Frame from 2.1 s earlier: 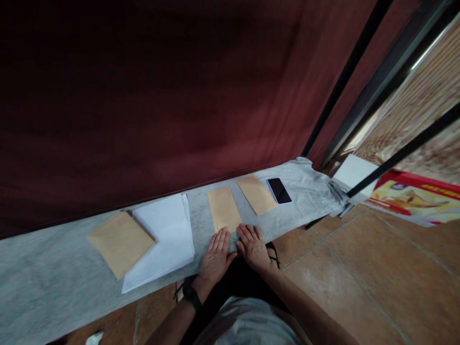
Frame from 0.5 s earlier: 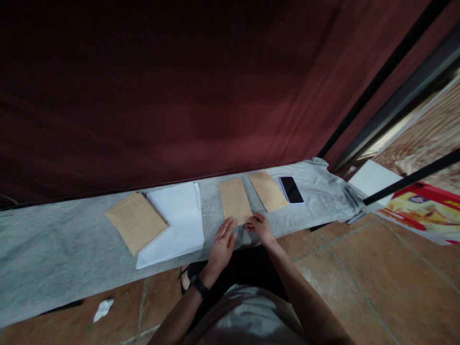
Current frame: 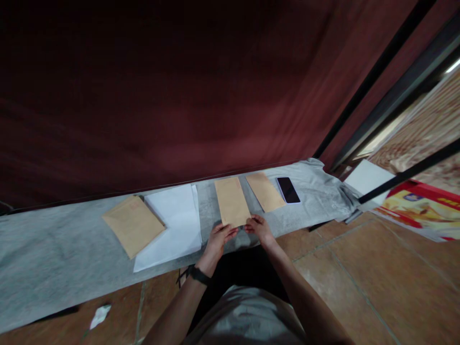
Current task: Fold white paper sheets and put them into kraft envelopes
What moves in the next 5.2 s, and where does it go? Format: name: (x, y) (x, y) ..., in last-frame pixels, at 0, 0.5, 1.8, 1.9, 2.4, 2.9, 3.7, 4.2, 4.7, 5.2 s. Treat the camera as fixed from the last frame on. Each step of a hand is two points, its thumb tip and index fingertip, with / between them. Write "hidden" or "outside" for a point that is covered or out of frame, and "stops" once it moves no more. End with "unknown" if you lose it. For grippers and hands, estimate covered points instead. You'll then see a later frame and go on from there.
left hand: (235, 225)/(232, 225) (236, 224)/(233, 224) (245, 201)/(242, 192) (245, 200)/(241, 190) (245, 217)/(246, 206) (241, 246)/(239, 226) stops
right hand: (246, 217)/(249, 220) (251, 224)/(249, 216) (244, 235)/(240, 223) (244, 235)/(240, 222) (244, 235)/(240, 225) (244, 236)/(240, 224) (246, 236)/(242, 224) (250, 224)/(247, 218) (249, 219)/(247, 216) (247, 229)/(243, 222)

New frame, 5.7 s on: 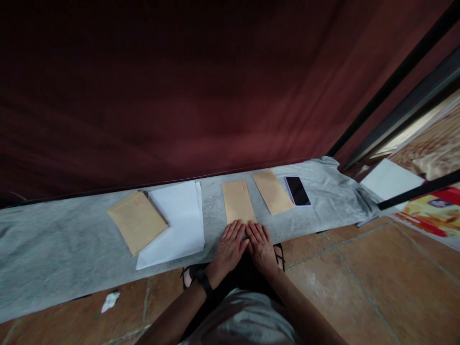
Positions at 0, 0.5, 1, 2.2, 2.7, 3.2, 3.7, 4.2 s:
left hand: (247, 242)/(245, 226) (253, 223)/(252, 210) (252, 201)/(249, 191) (243, 250)/(243, 230) (244, 251)/(243, 229) (245, 253)/(246, 231) (235, 229)/(233, 222) (242, 230)/(241, 231)
right hand: (249, 242)/(245, 227) (248, 241)/(244, 229) (248, 240)/(244, 227) (259, 233)/(257, 222) (252, 224)/(254, 224) (254, 225)/(259, 228) (257, 223)/(262, 228) (260, 222)/(262, 226)

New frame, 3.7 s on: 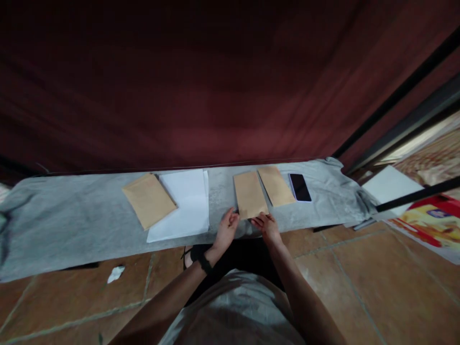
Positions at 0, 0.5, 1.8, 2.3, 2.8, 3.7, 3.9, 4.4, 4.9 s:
kraft envelope: (251, 195) (246, 195) (249, 195) (275, 184) stops
left hand: (238, 215)/(236, 209) (245, 217)/(243, 218) (246, 214)/(242, 212) (244, 215)/(241, 214) (243, 215)/(240, 214) (242, 215)/(239, 214) (242, 216)/(240, 214) (241, 216)/(240, 215) (242, 221)/(246, 218)
right hand: (259, 211)/(263, 217) (262, 211)/(264, 215) (253, 211)/(257, 216) (280, 199)/(285, 204) (285, 199)/(288, 204) (283, 200)/(286, 204) (283, 200)/(284, 204) (284, 200)/(284, 206) (281, 209)/(280, 201)

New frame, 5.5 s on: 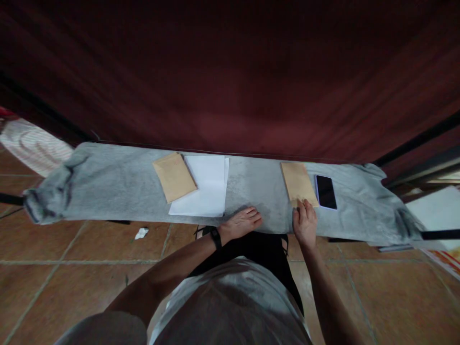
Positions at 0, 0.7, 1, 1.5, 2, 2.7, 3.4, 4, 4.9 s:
white paper sheet: (203, 185) (203, 185) (203, 185) (202, 185) (203, 182) (203, 182) (210, 187) (249, 194) hidden
left hand: (255, 223)/(260, 224) (226, 214)/(224, 202) (219, 215)/(222, 206) (216, 208)/(216, 209) (208, 203)/(203, 208) (213, 205)/(203, 210) (232, 207)/(228, 212) (270, 222)/(271, 224) (223, 188)/(231, 188)
right hand: (296, 212)/(298, 201) (274, 217)/(271, 207) (275, 217)/(271, 207) (275, 217)/(271, 206) (275, 217)/(271, 206) (275, 217)/(271, 205) (275, 216)/(271, 205) (274, 204)/(273, 199) unknown

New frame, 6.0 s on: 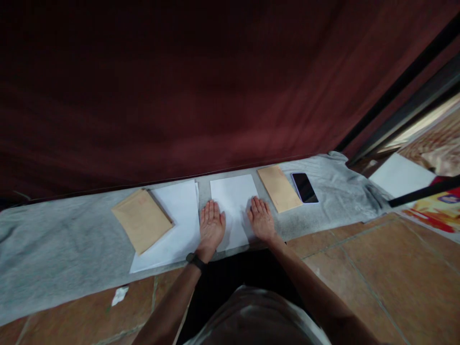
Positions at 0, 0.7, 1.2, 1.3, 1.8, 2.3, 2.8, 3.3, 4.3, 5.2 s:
white paper sheet: (236, 211) (236, 211) (236, 211) (236, 211) (236, 211) (238, 209) (238, 208) (242, 217) (238, 199) (238, 198)
left hand: (223, 215)/(218, 202) (222, 192)/(217, 183) (223, 192)/(217, 183) (224, 193)/(219, 184) (235, 242)/(232, 225) (228, 247)/(230, 230) (220, 244)/(230, 233) (212, 251)/(227, 237) (218, 211)/(216, 207) (219, 199)/(214, 201)
right hand: (247, 211)/(249, 199) (243, 188)/(246, 179) (247, 226)/(247, 212) (250, 226)/(251, 212) (252, 228)/(252, 214) (263, 241)/(258, 226) (264, 241)/(258, 228) (271, 241)/(259, 235) (269, 202)/(263, 201) (263, 173)/(261, 165)

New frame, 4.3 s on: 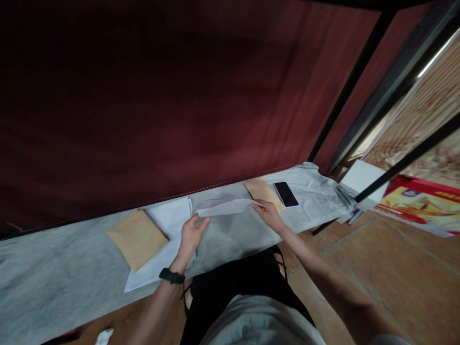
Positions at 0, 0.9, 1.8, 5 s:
white paper sheet: (226, 207) (227, 207) (227, 219) (226, 219)
left hand: (209, 219)/(208, 217) (210, 208)/(206, 211) (209, 219)/(203, 213) (205, 210)/(203, 209)
right hand: (252, 206)/(248, 206) (245, 183)/(244, 177) (245, 248)/(239, 233) (246, 243)/(241, 230)

